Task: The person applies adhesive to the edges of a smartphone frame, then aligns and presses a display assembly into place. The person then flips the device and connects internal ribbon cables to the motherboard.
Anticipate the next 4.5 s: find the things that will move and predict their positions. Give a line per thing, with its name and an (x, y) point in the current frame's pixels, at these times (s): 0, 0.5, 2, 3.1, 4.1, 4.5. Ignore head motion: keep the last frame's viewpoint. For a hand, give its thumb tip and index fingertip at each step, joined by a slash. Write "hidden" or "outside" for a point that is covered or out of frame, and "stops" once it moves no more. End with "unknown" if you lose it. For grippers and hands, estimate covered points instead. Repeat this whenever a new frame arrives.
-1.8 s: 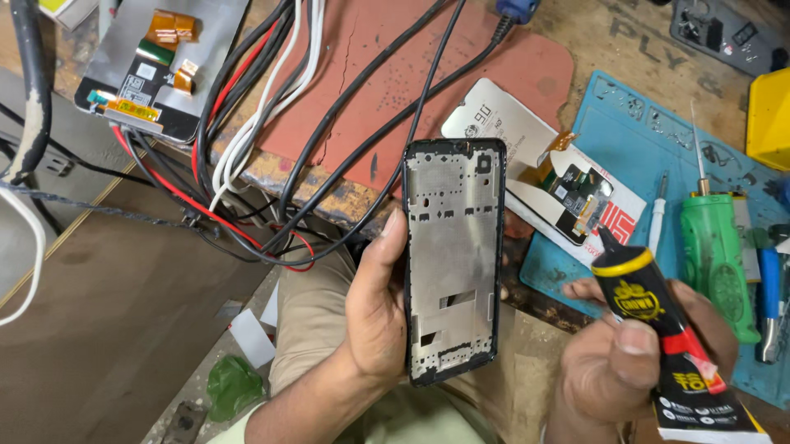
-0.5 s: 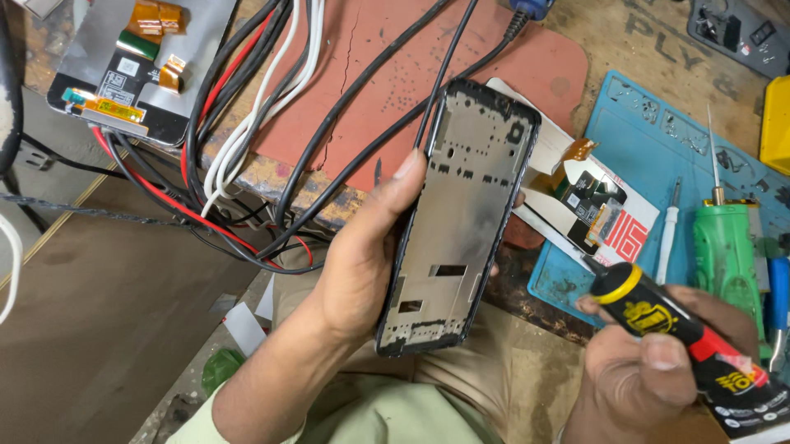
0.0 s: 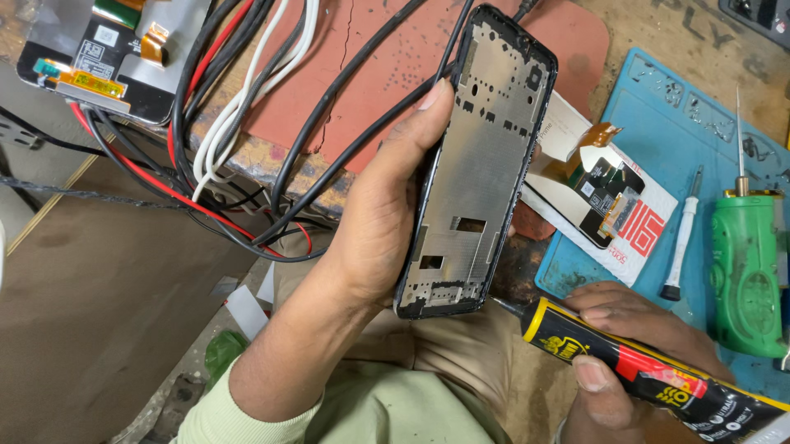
black and silver phone frame: (475, 166) (477, 168) (461, 176) (468, 176) stops
black and yellow glue tube: (636, 370) (635, 370) (587, 369) (666, 345) (671, 325) (589, 373)
left hand: (430, 97)/(517, 128) (433, 96)/(524, 137) (389, 112)/(485, 125) (409, 100)/(513, 126) (421, 114)/(504, 127) (405, 116)/(512, 132)
right hand: (593, 352)/(617, 314) (582, 349)/(611, 313) (549, 424)/(623, 321) (632, 324)/(636, 285) (636, 309)/(674, 263) (586, 411)/(620, 318)

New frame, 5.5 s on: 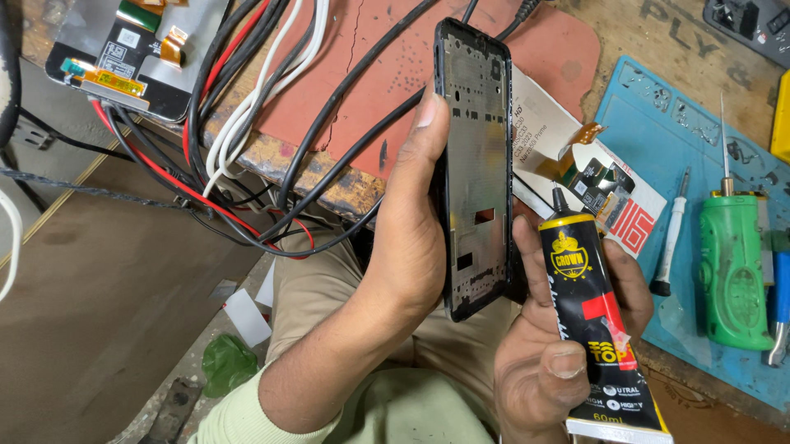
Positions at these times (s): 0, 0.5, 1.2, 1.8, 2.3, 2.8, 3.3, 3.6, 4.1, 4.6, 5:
black and yellow glue tube: (595, 323) (615, 289) (647, 294) (657, 306) (627, 281) (642, 317) (631, 305) (643, 318) (632, 278) (606, 315) (651, 353)
left hand: (428, 113)/(499, 107) (428, 112)/(506, 114) (445, 103)/(512, 110) (439, 104)/(533, 133) (438, 111)/(517, 111) (435, 106)/(518, 120) (440, 111)/(505, 85) (438, 108)/(507, 101) (435, 112)/(521, 114) (433, 104)/(518, 111) (431, 103)/(517, 127)
right hand: (574, 347)/(613, 255) (571, 293)/(627, 219) (597, 266)/(613, 238) (612, 280)/(623, 254) (611, 255)/(619, 211) (608, 293)/(641, 254) (588, 277)/(606, 250) (597, 296)/(606, 270) (613, 263)/(643, 208) (584, 290)/(620, 240) (611, 331)/(612, 302)

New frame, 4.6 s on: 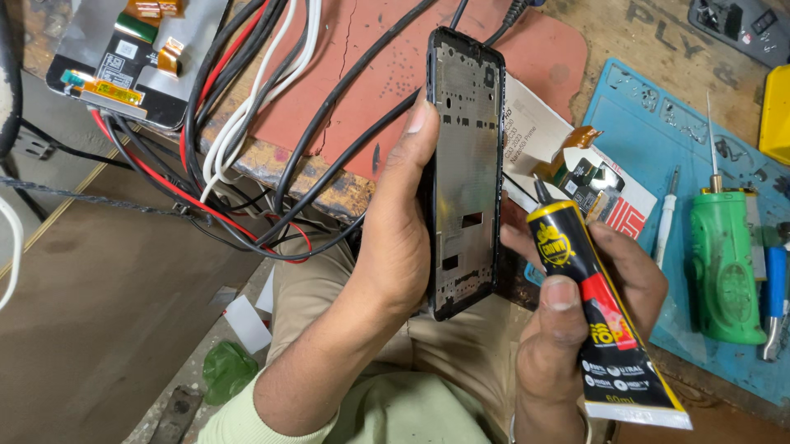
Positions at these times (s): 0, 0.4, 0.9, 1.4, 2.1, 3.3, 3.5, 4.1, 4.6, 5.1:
black and silver phone frame: (467, 174) (466, 174) (457, 192) (452, 207) (464, 217) (470, 236) stops
black and yellow glue tube: (592, 308) (640, 347) (649, 330) (678, 309) (679, 261) (753, 246) (751, 218) (705, 227) (741, 215) (725, 227)
left hand: (419, 106)/(502, 113) (417, 105)/(502, 127) (394, 124)/(513, 138) (390, 151)/(476, 142) (402, 156)/(495, 158) (433, 190)/(514, 150) stops
right hand: (570, 284)/(606, 235) (600, 325)/(602, 297) (640, 317)/(638, 271) (638, 282)/(674, 238) (627, 234)/(701, 187) (627, 233)/(700, 195) (612, 206)/(705, 179) (590, 227)/(675, 192) (608, 217)/(707, 184) (613, 217)/(723, 183)

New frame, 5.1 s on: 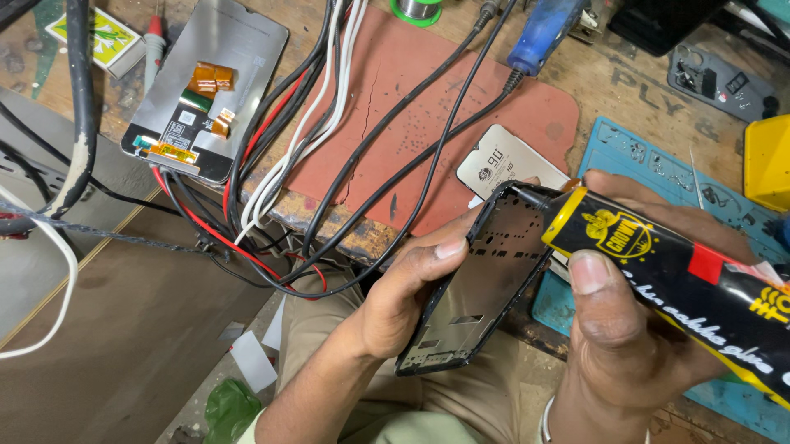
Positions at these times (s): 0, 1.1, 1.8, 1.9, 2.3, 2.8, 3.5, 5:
black and silver phone frame: (483, 281) (484, 280) (483, 281) (483, 280) (479, 275) (457, 267) (459, 258) (437, 244)
black and yellow glue tube: (689, 277) (708, 275) (708, 274) (707, 274) (723, 270) (780, 312) (694, 415) (626, 395)
left hand: (449, 245)/(519, 207) (451, 245)/(518, 204) (450, 246)/(516, 205) (449, 246)/(519, 204) (438, 236)/(500, 211) (399, 198)/(503, 204) (395, 188)/(495, 184) (370, 216)/(438, 188)
right hand: (600, 267)/(684, 242) (617, 262)/(712, 239) (642, 276)/(714, 241) (647, 282)/(707, 243) (684, 316)/(685, 256) (778, 353)/(724, 300) (725, 410)/(629, 387) (626, 390)/(593, 350)

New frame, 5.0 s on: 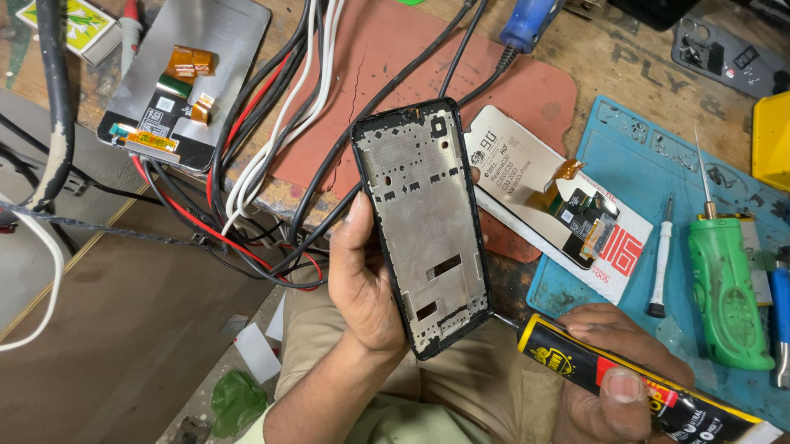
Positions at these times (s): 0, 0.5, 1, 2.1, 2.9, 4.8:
black and silver phone frame: (423, 229) (424, 229) (424, 229) (409, 226) (392, 234) (428, 225)
black and yellow glue tube: (623, 382) (625, 378) (626, 374) (654, 423) (656, 405) hidden
left hand: (352, 201)/(424, 170) (352, 198)/(425, 167) (354, 201)/(424, 172) (329, 204)/(419, 157) (305, 209)/(414, 152) (339, 175)/(450, 128)
right hand: (622, 378)/(590, 337) (623, 373)/(590, 332) (618, 369)/(591, 332) (681, 428)/(609, 374) (668, 417)/(638, 380) outside

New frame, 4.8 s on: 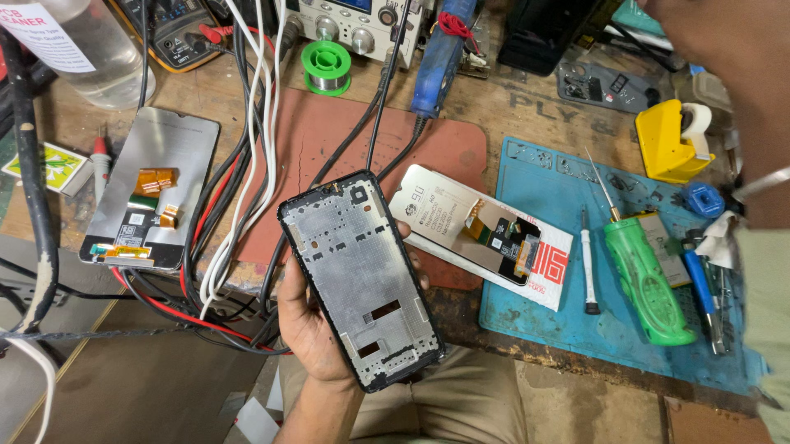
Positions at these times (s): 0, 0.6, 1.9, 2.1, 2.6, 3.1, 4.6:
black and silver phone frame: (362, 281) (355, 279) (415, 243) (417, 228) (415, 252) (418, 274) (383, 280)
left hand: (282, 257)/(365, 203) (280, 256)/(365, 212) (321, 210)/(444, 192) (339, 191)/(427, 176) (338, 208)/(418, 180) (333, 229)/(394, 195) (316, 241)/(378, 208)
right hand: (624, 2)/outside (510, 363)/(549, 324) (523, 353)/(527, 322) (518, 345)/(525, 337) (531, 354)/(532, 338) (523, 351)/(528, 334) (514, 276)/(553, 189)

